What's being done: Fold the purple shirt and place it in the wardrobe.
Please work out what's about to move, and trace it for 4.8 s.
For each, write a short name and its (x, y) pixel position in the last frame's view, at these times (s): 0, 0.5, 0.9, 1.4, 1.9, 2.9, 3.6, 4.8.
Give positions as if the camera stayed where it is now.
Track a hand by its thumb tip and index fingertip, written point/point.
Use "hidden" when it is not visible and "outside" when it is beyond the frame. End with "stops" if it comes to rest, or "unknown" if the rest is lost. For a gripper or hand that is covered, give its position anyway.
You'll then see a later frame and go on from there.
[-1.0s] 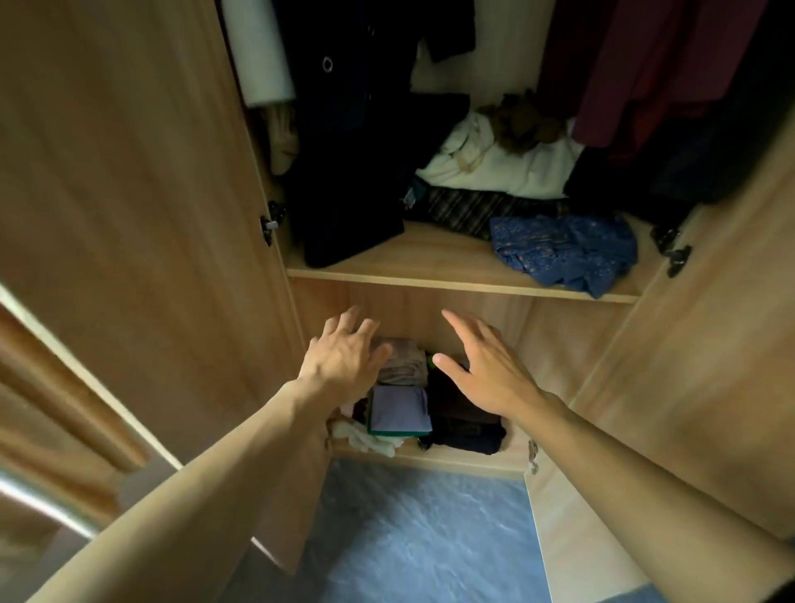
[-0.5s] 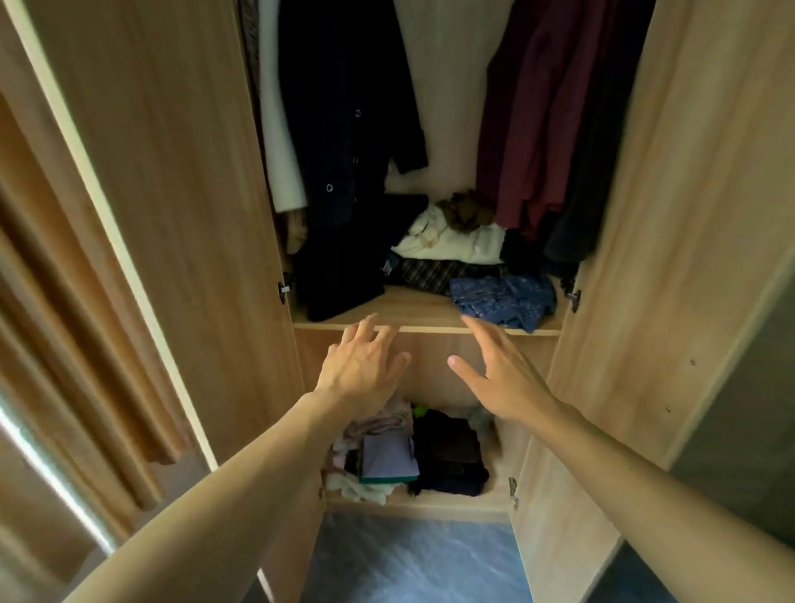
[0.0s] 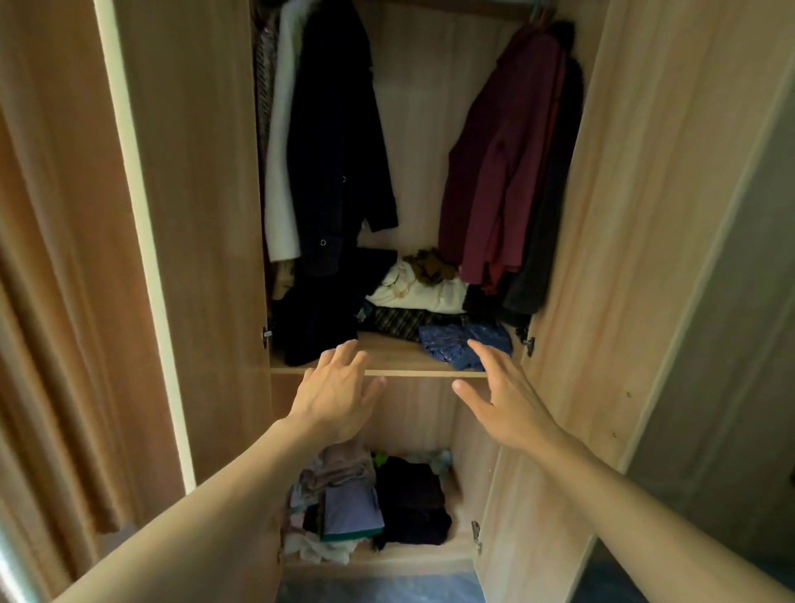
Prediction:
light wood wardrobe door: (640, 280) (640, 280) (640, 280) (640, 280) (640, 280) (530, 229) (507, 252) (494, 232)
left hand: (383, 375)/(369, 358) (448, 384)/(433, 370) (558, 350)/(541, 327) (608, 343)/(588, 325) (603, 333)/(585, 313) (492, 326)/(475, 291) (446, 309)/(431, 271) (421, 287)/(413, 257)
right hand: (457, 378)/(471, 335) (539, 381)/(555, 335) (657, 334)/(673, 294) (675, 315)/(728, 275) (653, 317)/(682, 269) (502, 310)/(501, 255) (443, 289)/(451, 246) (422, 281)/(427, 241)

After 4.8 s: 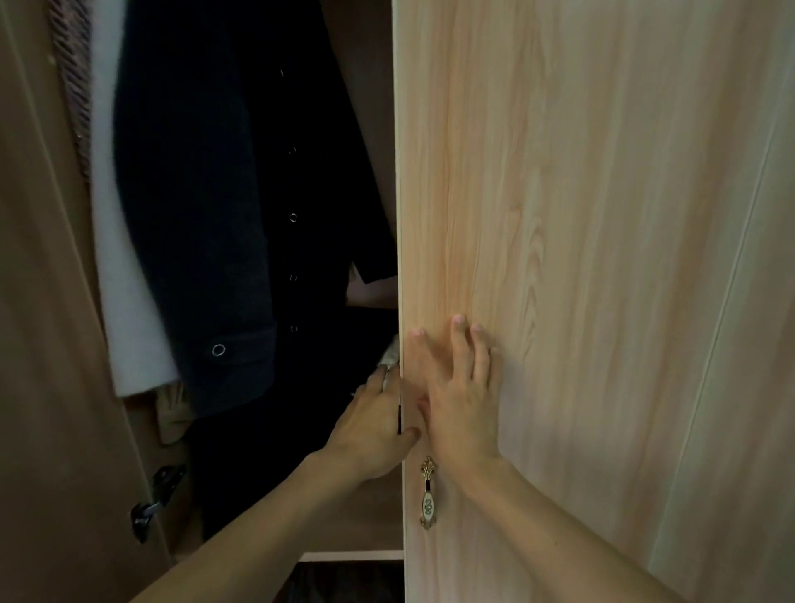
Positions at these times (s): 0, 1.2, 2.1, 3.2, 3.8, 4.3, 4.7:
light wood wardrobe door: (50, 361) (50, 361) (50, 361) (39, 366) (195, 297) (219, 296) (231, 287)
left hand: (420, 427)/(402, 357) (356, 450)/(336, 386) unknown
right hand: (423, 404)/(425, 329) (397, 440)/(410, 361) outside outside (216, 581)/(290, 418) (358, 457)/(389, 357) (398, 401)/(435, 319)

